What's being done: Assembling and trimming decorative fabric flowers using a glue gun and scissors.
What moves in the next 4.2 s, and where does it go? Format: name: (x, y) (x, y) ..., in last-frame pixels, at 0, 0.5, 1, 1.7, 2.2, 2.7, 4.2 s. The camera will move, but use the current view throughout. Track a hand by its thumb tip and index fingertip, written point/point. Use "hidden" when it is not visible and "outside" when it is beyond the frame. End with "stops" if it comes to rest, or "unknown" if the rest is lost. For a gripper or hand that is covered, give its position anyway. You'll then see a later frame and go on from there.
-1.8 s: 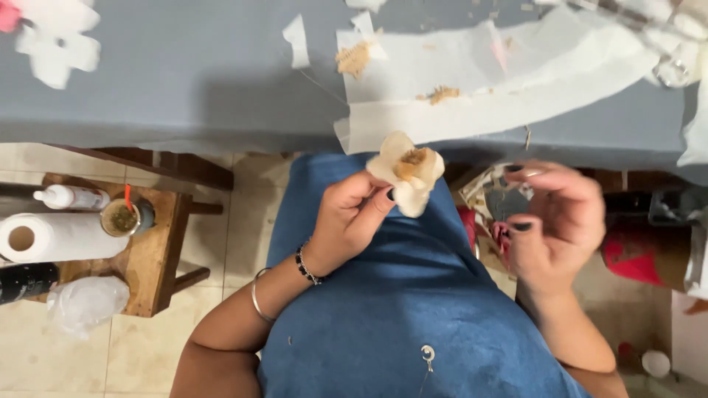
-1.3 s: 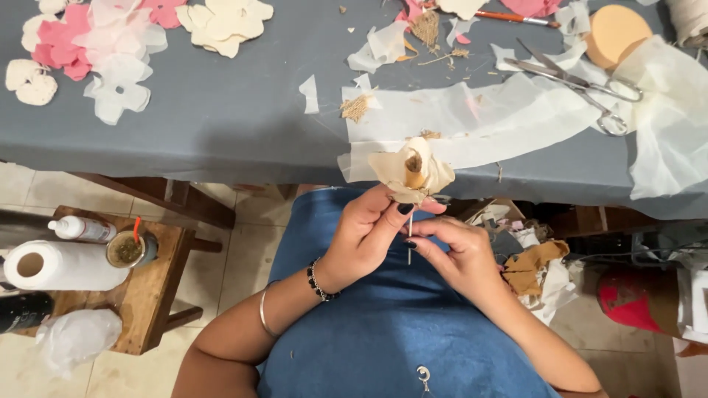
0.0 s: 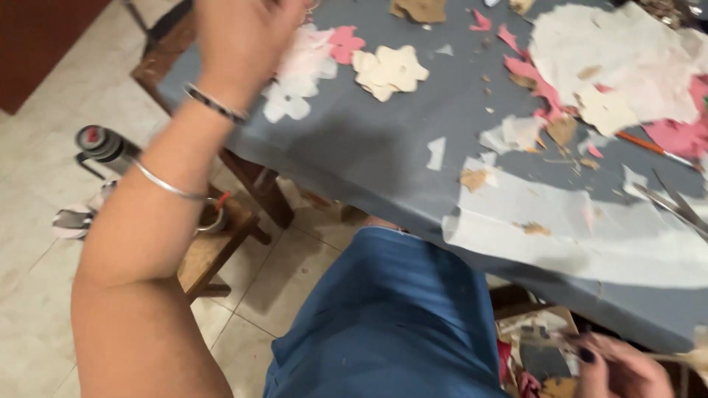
cream fabric flower on a wooden stick: (680, 357) hidden hidden (678, 302) outside outside (534, 347)
sheer white petal cutout: (310, 50) (310, 50) (308, 33) (468, 119) (501, 200) (530, 247) (495, 337)
left hand: (325, 8)/(286, 41) (252, 29)/(252, 35) (295, 31)/(283, 34) (466, 109)/(463, 115) (513, 199)/(516, 200) (540, 243)/(544, 247) (527, 262)/(572, 270)

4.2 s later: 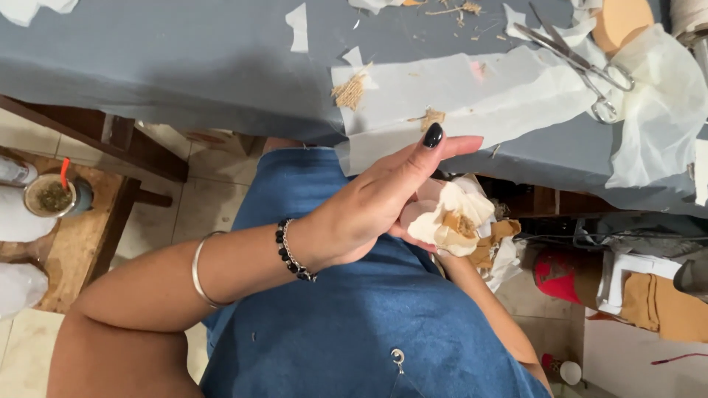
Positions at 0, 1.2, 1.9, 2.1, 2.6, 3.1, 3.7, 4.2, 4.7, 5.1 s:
cream fabric flower on a wooden stick: (456, 219) (430, 206) (410, 212) (410, 220) (422, 252) (427, 247) (419, 221) (456, 204) (482, 211) (621, 210)
sheer white petal cutout: (423, 221) (386, 208) (447, 217) (446, 217) (440, 239) (444, 233) (438, 219) (474, 229) (509, 220) (567, 222)
left hand: (432, 141)/(479, 137) (411, 191)/(424, 144) (400, 197)/(425, 153) (392, 196)/(425, 153) (426, 260)/(438, 204) (420, 256)/(432, 205) (418, 239)/(412, 164) (433, 249)/(428, 224) (441, 263)/(449, 235) (509, 245)/(520, 230)
right hand: (425, 225)/(431, 224) (418, 238)/(422, 240) (415, 218)/(417, 221) (417, 216)/(418, 220) (436, 232)/(436, 207) (453, 267)/(453, 248) (429, 238)/(421, 239) (463, 233)/(457, 249) (548, 233)/(538, 228) (573, 223)/(546, 201)

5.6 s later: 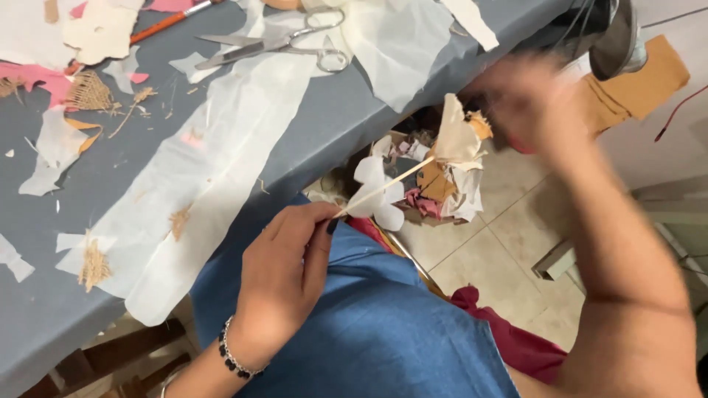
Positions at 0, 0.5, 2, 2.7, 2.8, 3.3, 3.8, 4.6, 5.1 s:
cream fabric flower on a wooden stick: (442, 150) (486, 87) (545, 22) (543, 30) (541, 30) (541, 35) (542, 35) (542, 36) (512, 16)
sheer white petal cutout: (376, 193) (409, 133) (497, 122) (493, 130) (493, 132) (493, 134) (491, 135) (494, 137) (476, 129)
black glue gun: hidden outside (624, 86) (623, 90) (622, 90) (618, 95) (622, 99) (624, 97) (628, 56)
left hand: (323, 227)/(335, 213) (358, 161)/(379, 135) (482, 143)/(490, 146) (484, 153)/(484, 153) (487, 153)/(483, 153) (489, 158)/(479, 156) (487, 158)/(479, 155) (488, 160)/(487, 162) (467, 157)/(474, 152)
right hand: (507, 99)/(470, 85) outside (614, 96)/(620, 78) (611, 105)/(621, 84) (606, 108)/(618, 85) (596, 115)/(617, 89) (624, 112)/(623, 89) (627, 87)/(622, 91) (599, 73)/(634, 51)

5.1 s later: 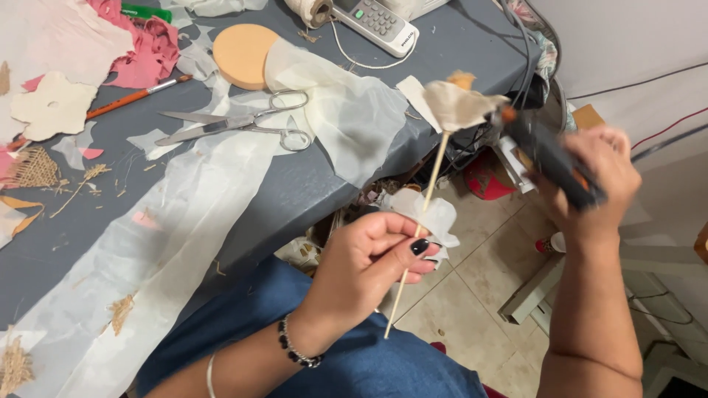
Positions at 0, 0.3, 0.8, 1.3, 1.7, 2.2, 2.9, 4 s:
cream fabric flower on a wooden stick: (450, 124) (412, 132) (366, 186) (327, 250) (328, 218) (148, 247) outside outside
sheer white petal cutout: (424, 219) (385, 223) (323, 263) (297, 253) (269, 294) (140, 380) outside outside
black glue gun: (551, 157) (477, 51) (452, 82) (452, 82) (452, 82) (452, 82) hidden hidden
metal scissors: (241, 123) (241, 123) (241, 123) (241, 123) (241, 123) (243, 124) (246, 127) (192, 130)
left hand: (416, 246)/(423, 239) (380, 252)/(385, 246) (302, 301)/(313, 287) (201, 341)/(224, 350) (238, 337)/(258, 313) outside/(139, 378) outside outside
right hand: (530, 168)/(557, 149) (495, 81)/(495, 32) (341, 273)/(347, 265) (335, 244)/(342, 245) (292, 305)/(291, 312) (325, 158)/(293, 127) (307, 139)/(280, 102) (250, 167)/(253, 131)

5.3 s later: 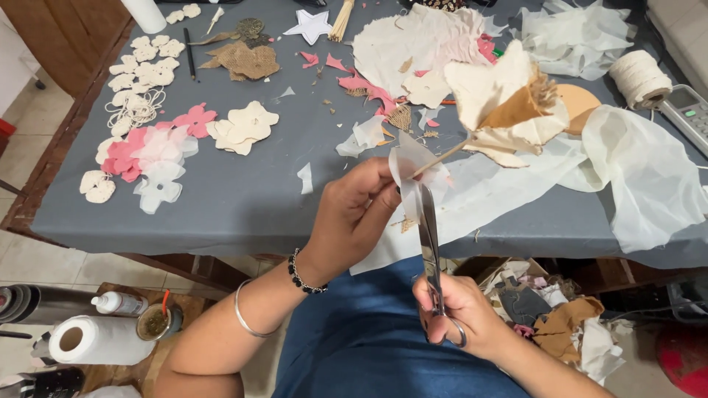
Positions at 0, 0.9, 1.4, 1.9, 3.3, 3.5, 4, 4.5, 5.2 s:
cream fabric flower on a wooden stick: (492, 122) (513, 182) (516, 172) (532, 187) (523, 224) (525, 226) (519, 225) (516, 237) (513, 208)
sheer white petal cutout: (418, 177) (398, 207) (406, 199) (412, 206) (391, 228) stops
metal scissors: (431, 260) (471, 308) (470, 315) (453, 298) (460, 309) (450, 308) (447, 301) (449, 292) (554, 288)
left hand: (397, 187)/(412, 177) (387, 202)/(398, 224) (384, 193)/(397, 217) (396, 199)/(402, 223) (355, 210)/(393, 246) (376, 216)/(394, 250) (357, 211)/(383, 246) (382, 224)/(385, 252) (372, 216)/(389, 237)
right hand: (438, 334)/(431, 309) (505, 376)/(469, 342) (505, 378)/(457, 340) (470, 362)/(458, 330) (497, 375)/(463, 333) (488, 379)/(454, 332) (484, 371)/(459, 330) (461, 359)/(470, 323) (551, 309)/(556, 288)

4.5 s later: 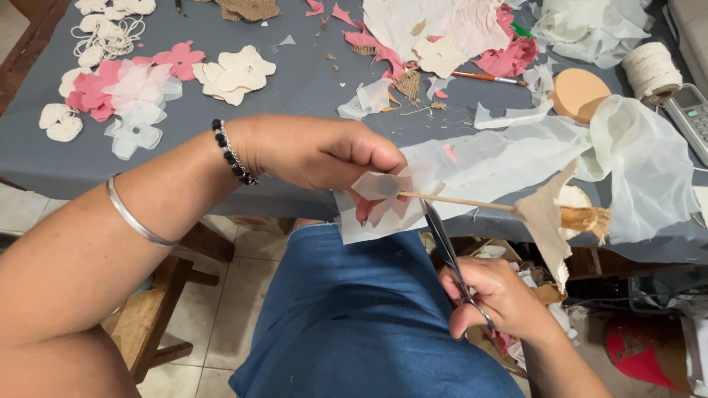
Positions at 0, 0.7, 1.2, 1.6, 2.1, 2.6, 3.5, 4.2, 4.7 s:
cream fabric flower on a wooden stick: (539, 212) (542, 181) (536, 213) (489, 76) (578, 89) hidden hidden (619, 194) (531, 252)
sheer white petal cutout: (396, 197) (399, 191) (455, 177) (545, 201) hidden hidden hidden hidden (518, 259)
metal scissors: (454, 265) (553, 269) (584, 155) stops
left hand: (396, 187)/(394, 218) (386, 177)/(400, 203) (361, 168)/(391, 187) (471, 185)/(419, 231) (466, 187)/(412, 239) (443, 180)/(400, 230) (475, 174)/(442, 220) (469, 187)/(441, 229) (389, 238)/(405, 232)
right hand: (451, 332)/(461, 298) (538, 290)/(544, 271) (638, 184)/(637, 175) (556, 200)/(547, 207) (526, 231)/(541, 241) (496, 249)/(529, 236) (487, 231)/(511, 184) (526, 268)/(525, 195) (447, 294)/(448, 233)

